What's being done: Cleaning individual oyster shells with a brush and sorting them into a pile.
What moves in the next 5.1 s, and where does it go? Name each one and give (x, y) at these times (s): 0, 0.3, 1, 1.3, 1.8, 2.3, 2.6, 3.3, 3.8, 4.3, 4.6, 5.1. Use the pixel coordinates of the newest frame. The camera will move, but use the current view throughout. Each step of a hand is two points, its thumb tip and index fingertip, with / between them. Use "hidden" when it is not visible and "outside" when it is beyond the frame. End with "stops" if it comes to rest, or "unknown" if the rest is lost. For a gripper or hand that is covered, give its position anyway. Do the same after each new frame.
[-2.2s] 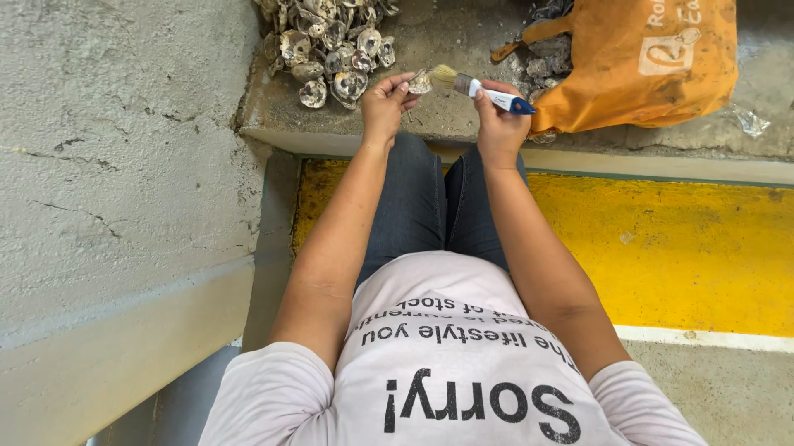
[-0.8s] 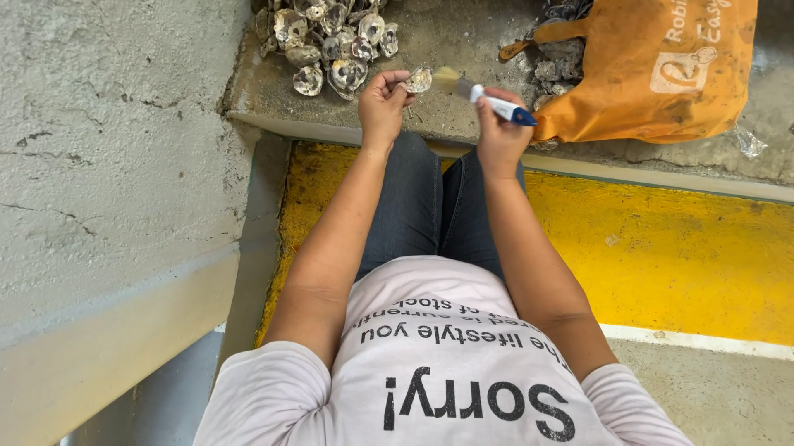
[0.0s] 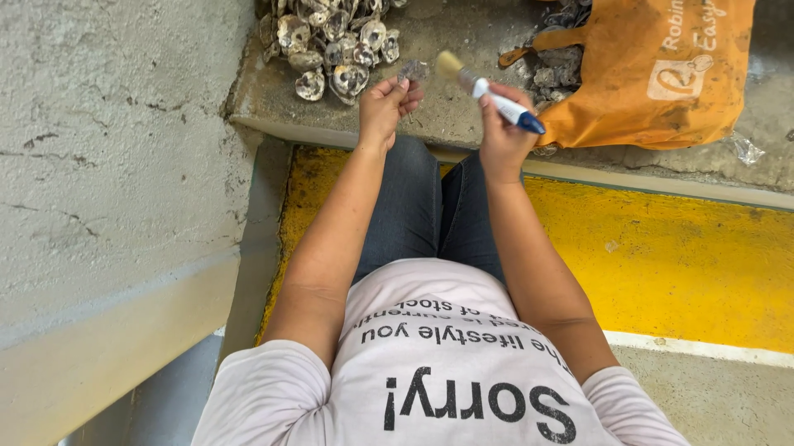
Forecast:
white and blue paintbrush: (489, 93) (481, 98) (478, 96) (472, 98) (486, 88) (473, 92) (464, 105) (456, 100) (483, 88) (459, 96) (452, 105) (468, 93)
left hand: (407, 86)/(413, 78) (410, 85)/(414, 84) (413, 81)/(410, 88) (410, 71)/(408, 78) (420, 83)/(413, 89) (422, 87)/(419, 94) (415, 79)/(414, 85) (418, 76)/(417, 82) (419, 88)/(412, 95) (406, 80)/(407, 84) stops
right hand: (487, 96)/(494, 88) (469, 105)/(476, 95) (470, 101)/(475, 93) (467, 99)/(472, 92) (480, 87)/(484, 81) (468, 98)/(473, 89) (459, 109)/(464, 99) (449, 105)/(454, 95) (472, 90)/(475, 81) (457, 101)/(463, 93) (447, 109)/(454, 99) (458, 103)/(463, 93)

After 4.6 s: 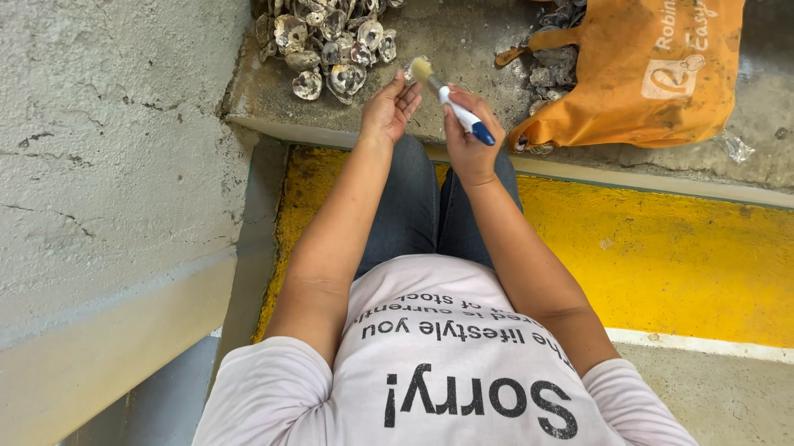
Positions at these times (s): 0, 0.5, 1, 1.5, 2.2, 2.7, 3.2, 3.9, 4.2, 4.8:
white and blue paintbrush: (452, 100) (467, 88) (477, 85) (465, 89) (481, 88) (478, 90) (492, 93) (490, 90) (479, 96) (474, 89)
left hand: (400, 72)/(407, 77) (410, 79)/(407, 82) (409, 82)/(406, 88) (401, 72)/(405, 79) (411, 79)/(403, 64) (419, 84)/(418, 72) (410, 73)/(407, 65) (406, 80)/(410, 66) (420, 89)/(423, 55) (423, 83)/(427, 55)
right hand: (447, 104)/(453, 94) (457, 98)/(462, 88) (470, 88)/(475, 79) (466, 90)/(470, 84) (481, 93)/(487, 85) (474, 89)/(478, 83) (488, 90)/(491, 85) (484, 87)/(489, 82) (468, 99)/(473, 92) (471, 89)/(474, 84)

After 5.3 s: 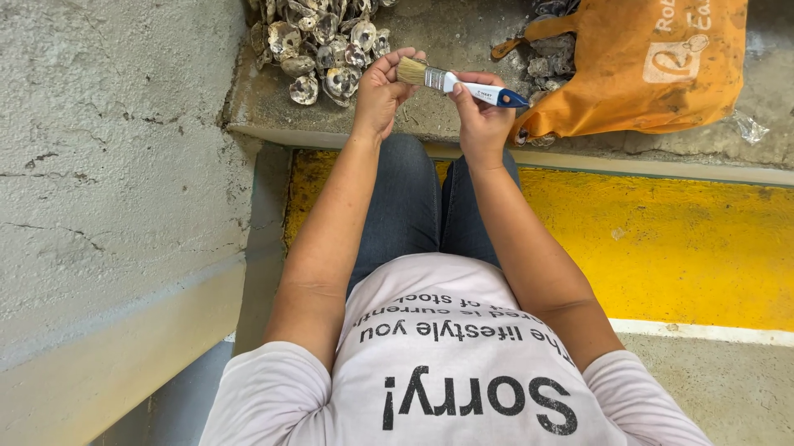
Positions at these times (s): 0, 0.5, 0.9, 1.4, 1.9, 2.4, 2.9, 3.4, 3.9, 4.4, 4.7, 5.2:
white and blue paintbrush: (462, 85) (451, 90) (463, 91) (469, 86) (465, 88) (470, 81) (453, 98) (476, 84) (466, 90) (498, 97) (492, 124) (471, 130)
small flat oyster shell: (406, 74) (406, 75) (404, 77) (400, 71) (411, 69) (408, 78) (403, 64) (410, 83) (412, 80) (395, 84) outside hidden
left hand: (407, 82)/(413, 51) (405, 81)/(410, 59) (399, 78)/(405, 61) (402, 75)/(400, 67) (405, 87)/(398, 82) (405, 88)/(401, 87) (397, 74)/(395, 71) (403, 85)/(403, 80) (407, 88)/(410, 70) (392, 86)/(395, 74) (317, 17)/outside (514, 31)/(518, 31)
right hand: (458, 85)/(462, 78) (447, 95)/(453, 85) (459, 93)/(464, 85) (469, 86)/(473, 81) (465, 83)/(468, 78) (465, 78)/(470, 74) (448, 99)/(450, 92) (468, 82)/(473, 76) (459, 89)/(462, 83) (491, 96)/(495, 91) (493, 123)/(496, 120) (466, 127)/(469, 125)

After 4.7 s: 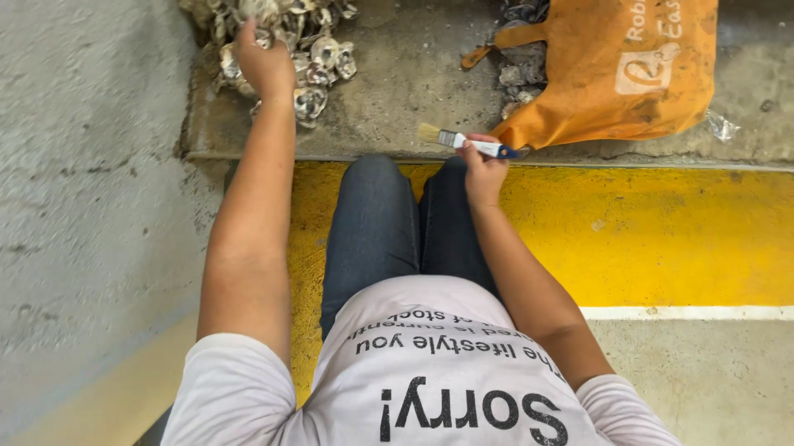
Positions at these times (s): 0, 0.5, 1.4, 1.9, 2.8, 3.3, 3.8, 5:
white and blue paintbrush: (469, 142) (449, 148) (481, 118) (465, 109) (469, 114) (477, 113) (471, 117) (477, 104)
larger cupped white oyster shell: hidden hidden (402, 70) (392, 89) (394, 94) (398, 94) (398, 93) (405, 89)
left hand: (275, 39)/(251, 18) (487, 35)/(490, 34) (403, 85)/(390, 49) (398, 101)/(377, 62) (388, 99)/(381, 80) (391, 102)/(388, 80) (392, 99)/(385, 75) (391, 88)/(393, 73)
right hand: (471, 142)/(473, 138) (443, 146)/(446, 142) (478, 121)/(482, 114) (462, 106)/(465, 100) (468, 113)/(471, 105) (475, 110)/(478, 103) (465, 118)/(471, 110) (476, 105)/(475, 98)

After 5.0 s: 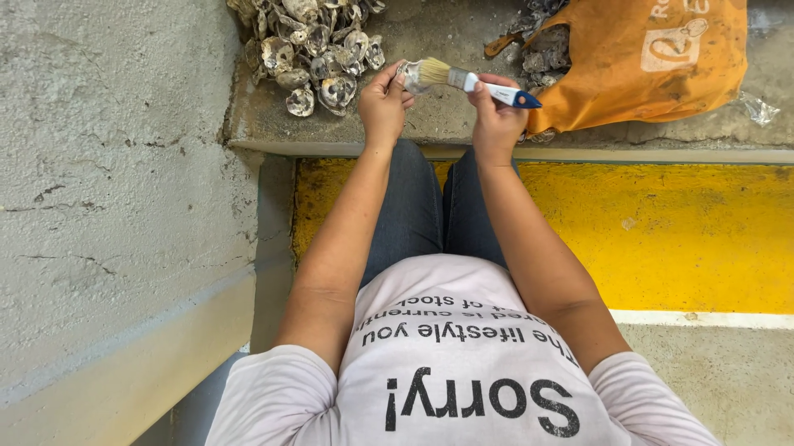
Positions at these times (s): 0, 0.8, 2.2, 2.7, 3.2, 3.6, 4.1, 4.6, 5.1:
white and blue paintbrush: (479, 84) (467, 89) (493, 85) (478, 78) (463, 94) (457, 86) (461, 79) stops
larger cupped white oyster shell: (414, 77) (417, 74) (411, 75) (412, 71) (411, 66) (416, 69) (407, 71) (403, 63) (404, 73)
left hand: (401, 75)/(404, 62) (404, 71)/(408, 59) (395, 71)/(398, 63) (408, 79)/(408, 62) (401, 86)/(398, 57) (410, 84)/(401, 48) (407, 79)/(399, 46) (398, 75)/(391, 44) (401, 81)/(399, 52)
right hand: (478, 84)/(478, 79) (461, 95)/(465, 87) (495, 84)/(499, 79) (476, 82)/(481, 75) (460, 93)/(464, 85) (457, 88)/(461, 80) stops

